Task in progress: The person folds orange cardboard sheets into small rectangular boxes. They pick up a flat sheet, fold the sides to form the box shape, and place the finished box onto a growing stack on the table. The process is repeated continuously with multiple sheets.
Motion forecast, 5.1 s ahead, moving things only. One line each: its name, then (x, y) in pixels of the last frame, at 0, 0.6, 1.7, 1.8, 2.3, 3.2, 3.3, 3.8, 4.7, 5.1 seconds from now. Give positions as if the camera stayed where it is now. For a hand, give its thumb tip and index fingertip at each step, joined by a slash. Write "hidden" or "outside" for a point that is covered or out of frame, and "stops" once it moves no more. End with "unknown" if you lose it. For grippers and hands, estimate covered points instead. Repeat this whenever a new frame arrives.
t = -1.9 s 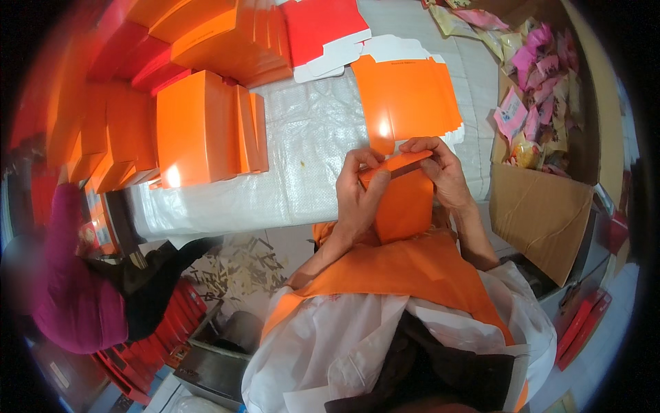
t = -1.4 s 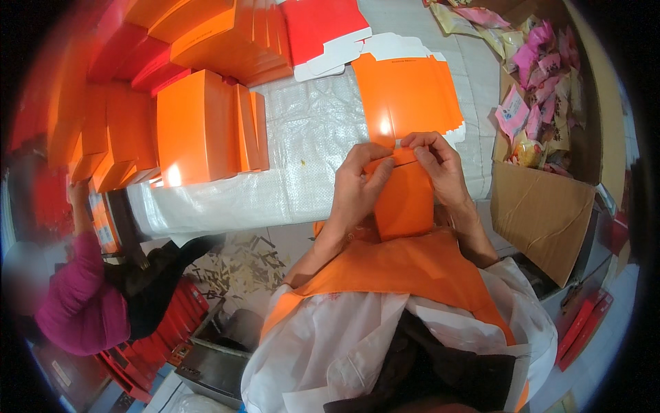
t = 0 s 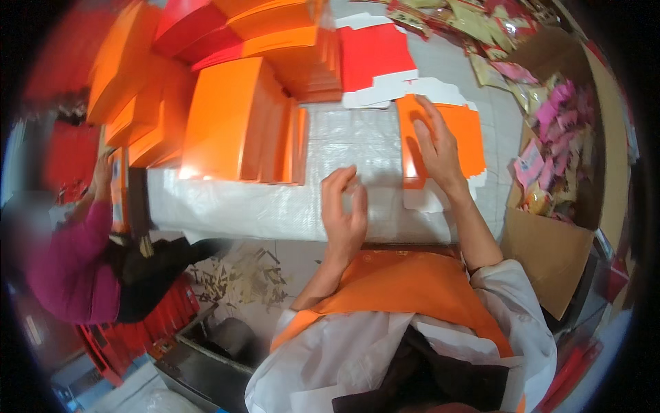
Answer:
orange cardboard box: (438, 142) (429, 149) (410, 140) (395, 144) (412, 227) (407, 217) (407, 217) (407, 219) (402, 233) (396, 228)
left hand: (358, 187)/(347, 169) (421, 156)/(413, 143) (402, 164)/(401, 162) (392, 169)/(386, 162) (403, 225)/(382, 184) (403, 198)/(392, 186) (402, 192)/(394, 182) (391, 189)/(397, 181) (406, 215)/(397, 200) (392, 204)/(390, 187)
right hand: (418, 123)/(423, 97) (433, 176)/(437, 154) (415, 209)/(404, 207) (420, 230)/(413, 232) (429, 190)/(423, 190) (426, 189)/(432, 177) (426, 185)/(429, 171) (430, 183)/(425, 178) (422, 200)/(415, 194) (457, 178)/(464, 158)

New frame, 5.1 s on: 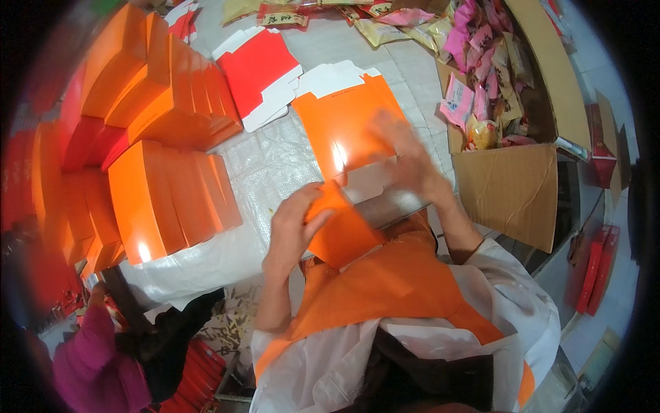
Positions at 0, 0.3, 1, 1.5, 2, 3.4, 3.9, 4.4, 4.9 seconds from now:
orange cardboard box: (342, 227) (307, 190) (302, 183) (301, 177) (351, 221) (335, 225) (338, 227) (324, 234) (116, 207)
pink wrapped pastry: (457, 102) (457, 84) (369, 149) hidden hidden hidden hidden hidden hidden
left hand: (323, 209)/(314, 194) (254, 192)/(253, 181) (261, 198)/(258, 188) (262, 200)/(258, 188) (336, 228)/(315, 201) (328, 199)/(315, 192) (322, 202)/(322, 201) (333, 229)/(300, 205) (273, 224)/(269, 211)
right hand: (380, 152)/(378, 130) (448, 99)/(458, 79) (384, 128)/(373, 131) (361, 126)/(350, 113) (357, 171)/(343, 155) (356, 177)/(357, 168) (358, 174)/(353, 174) (361, 187)/(350, 171) (167, 110)/(171, 107)

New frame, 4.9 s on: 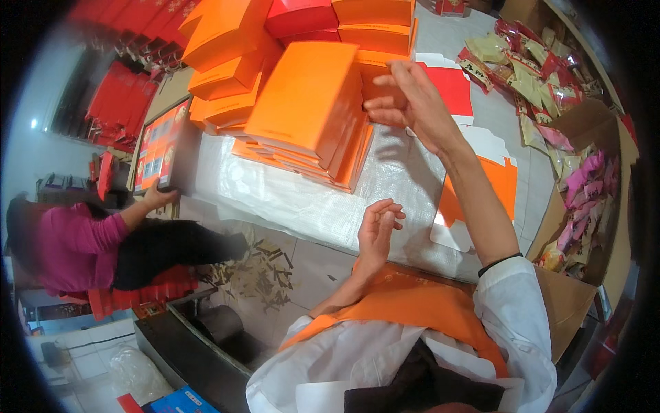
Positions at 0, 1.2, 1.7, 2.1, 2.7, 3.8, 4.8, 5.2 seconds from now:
orange cardboard box: (480, 191) (466, 166) (459, 200) (442, 181) (447, 258) (451, 258) (438, 193) (431, 199)
left hand: (387, 213)/(389, 201) (442, 166)/(451, 165) (452, 198)/(450, 186) (433, 195)/(427, 188) (437, 230)/(433, 201) (436, 219)/(440, 220) (392, 175)/(394, 172) (388, 181)/(393, 179)
right hand: (404, 72)/(394, 71) (490, 226)/(481, 215) (458, 227)/(459, 210) (447, 262)/(437, 251) (472, 225)/(461, 224) (475, 220)/(470, 221) (550, 224)/(566, 215) (553, 231)/(565, 214)

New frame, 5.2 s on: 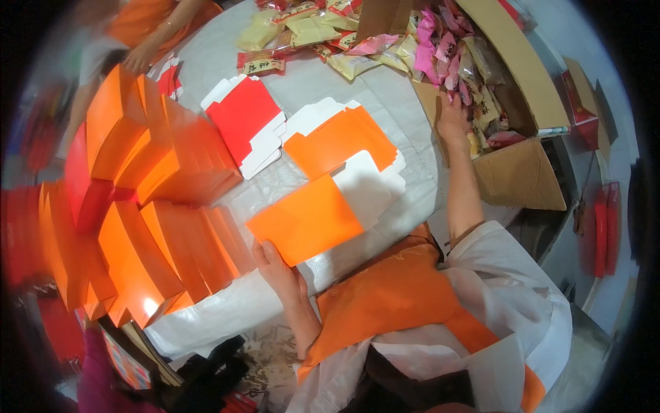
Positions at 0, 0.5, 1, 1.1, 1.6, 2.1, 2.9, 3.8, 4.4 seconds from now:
orange cardboard box: (306, 220) (313, 205) (312, 204) (314, 203) (317, 208) (326, 205) (377, 240) (363, 256) (363, 251)
pink wrapped pastry: hidden (401, 115) (346, 149) (345, 149) (347, 152) (364, 150) hidden hidden hidden
left hand: (262, 242)/(267, 232) (279, 233)/(273, 225) (282, 240)/(276, 229) (285, 240)/(278, 229) (289, 242)/(282, 231) (297, 238)/(285, 228) (342, 260)/(316, 236) (328, 246)/(312, 249) (331, 235)/(332, 231)
right hand: (445, 114)/(442, 90) (421, 119)/(417, 90) (362, 152)/(360, 123) (361, 152)/(359, 125) (364, 154)/(363, 132) (368, 162)/(368, 135) (371, 205)/(364, 201) (361, 216)/(361, 208) (356, 211)/(352, 210)

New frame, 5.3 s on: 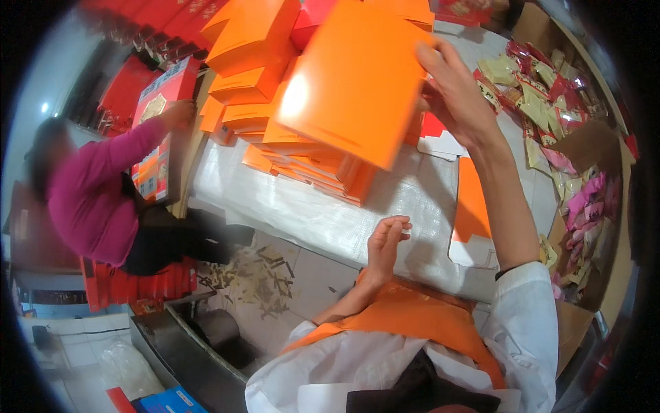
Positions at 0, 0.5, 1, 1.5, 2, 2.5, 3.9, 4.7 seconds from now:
orange cardboard box: (353, 83) (304, 82) stops
orange cardboard box: (472, 201) (483, 204) (481, 202) (461, 191) (457, 217) (449, 218) (457, 262) (439, 269)
left hand: (395, 224)/(404, 222) (434, 213)/(430, 201) (475, 219)/(464, 193) (444, 187)/(454, 181) (447, 207)/(455, 205) (443, 225)/(428, 200) (461, 235)/(456, 226) (444, 255)/(443, 234)
right hand: (432, 55)/(423, 48) (489, 206)/(504, 190) (470, 230)/(486, 209) (498, 242)/(485, 234) (465, 248)/(463, 236) (481, 275)/(474, 258) (482, 231)/(481, 223) (458, 242)/(454, 239)

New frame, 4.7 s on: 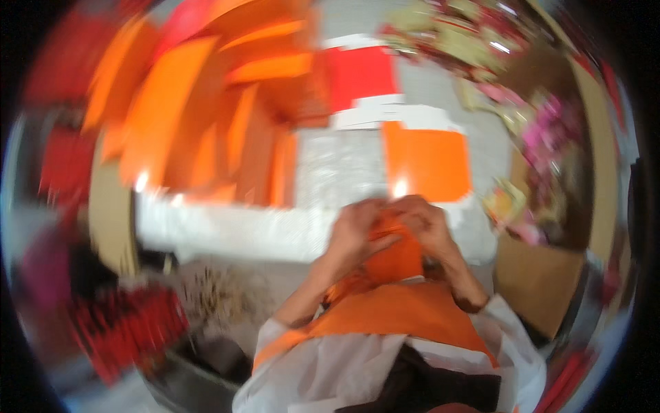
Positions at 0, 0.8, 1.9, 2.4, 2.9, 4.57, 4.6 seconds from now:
orange cardboard box: (394, 248) (360, 201) (375, 189) (410, 256) (404, 251) (143, 86) (143, 86)
pink wrapped pastry: hidden (546, 112) (430, 162) hidden hidden hidden hidden
left hand: (392, 236)/(383, 215) (323, 199)/(320, 188) (337, 200)/(323, 184) (386, 251)/(375, 220) (384, 223)/(377, 217) (336, 209)/(343, 200) (337, 208)/(343, 199)
right hand: (403, 218)/(398, 215) (528, 135)/(534, 130) (435, 195)/(430, 178) (419, 218)/(412, 210) (423, 216)/(423, 216) (354, 11)/(331, 13) (381, 38)/(359, 34)

